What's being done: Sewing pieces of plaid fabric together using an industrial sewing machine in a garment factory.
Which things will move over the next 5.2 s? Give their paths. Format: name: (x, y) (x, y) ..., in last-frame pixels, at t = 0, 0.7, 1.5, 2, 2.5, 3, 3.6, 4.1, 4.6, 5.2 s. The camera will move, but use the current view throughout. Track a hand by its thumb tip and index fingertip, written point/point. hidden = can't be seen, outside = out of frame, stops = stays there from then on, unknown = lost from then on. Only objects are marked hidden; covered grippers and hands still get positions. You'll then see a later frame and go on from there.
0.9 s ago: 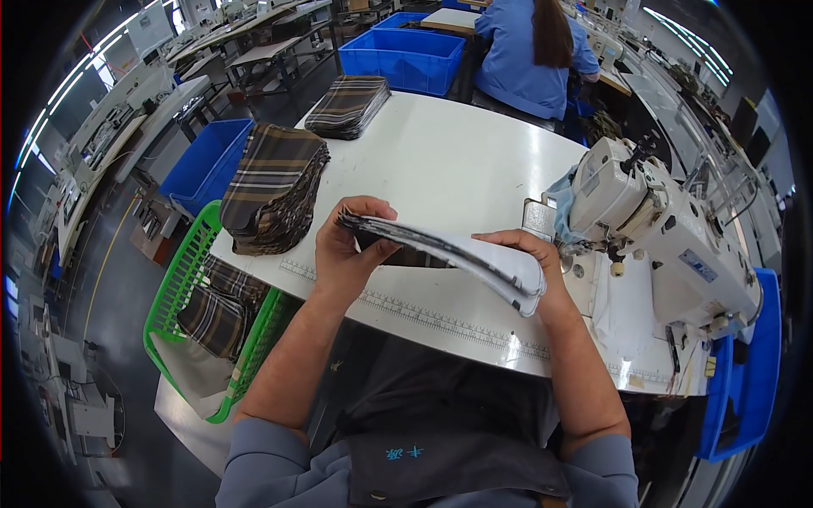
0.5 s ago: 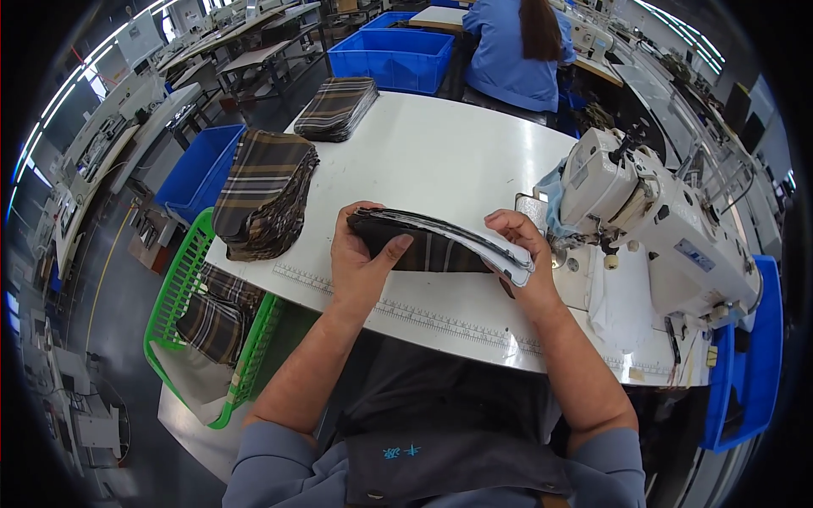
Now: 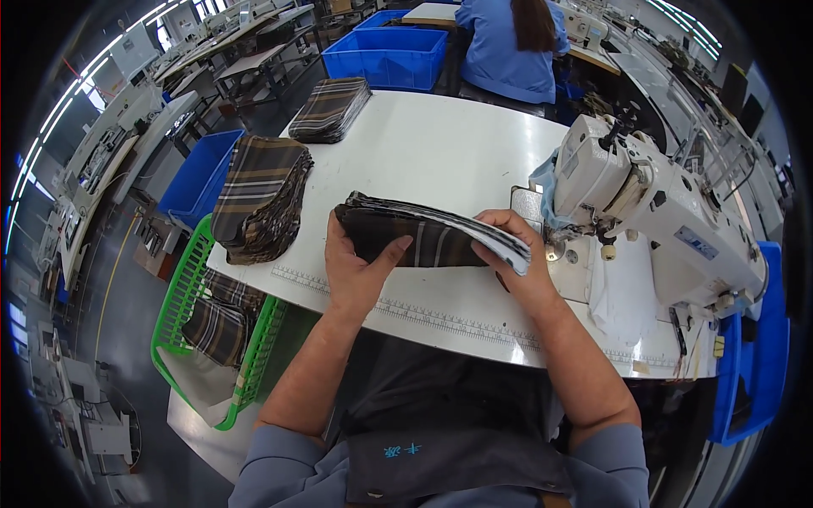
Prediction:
stack of dark plaid fabric pieces: (432, 236) (431, 200) (471, 211) (462, 228) (397, 202) (428, 245) (435, 225) (449, 245) (439, 245) (451, 255)
left hand: (408, 239)/(370, 205) (418, 220)/(389, 190) (452, 212)/(420, 191) (434, 224)/(415, 203) (386, 201)/(379, 186) (412, 236)/(376, 203) (413, 237)/(389, 215) (410, 258)/(399, 246) (405, 254)/(394, 230) (444, 244)/(470, 219)
right hand: (472, 245)/(483, 223) (470, 245)/(472, 207) (476, 232)/(503, 191) (476, 249)/(504, 203) (441, 274)/(439, 245) (462, 247)/(470, 231) (478, 232)/(471, 217) (514, 207)/(498, 245) (514, 209)/(489, 216) (512, 213)/(482, 215)

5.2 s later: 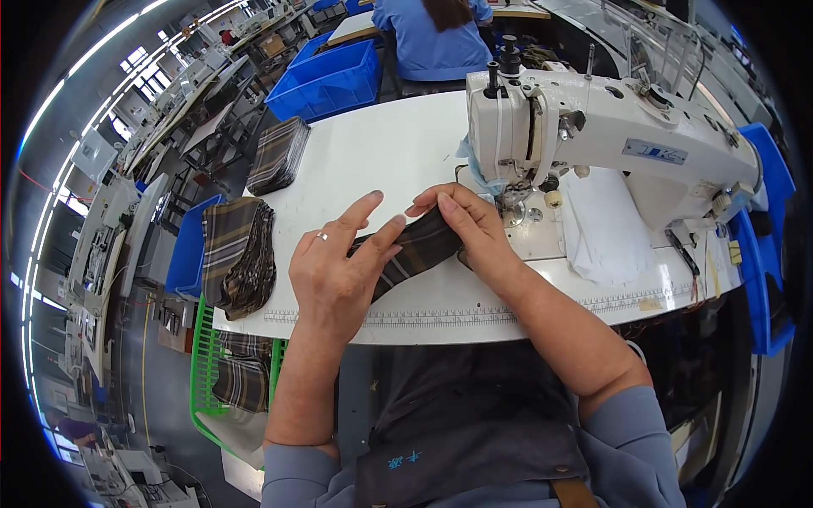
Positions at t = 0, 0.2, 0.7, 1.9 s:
left hand: (388, 247)/(398, 217) (400, 244)/(420, 214) (417, 238)/(420, 215) (407, 237)/(408, 227)

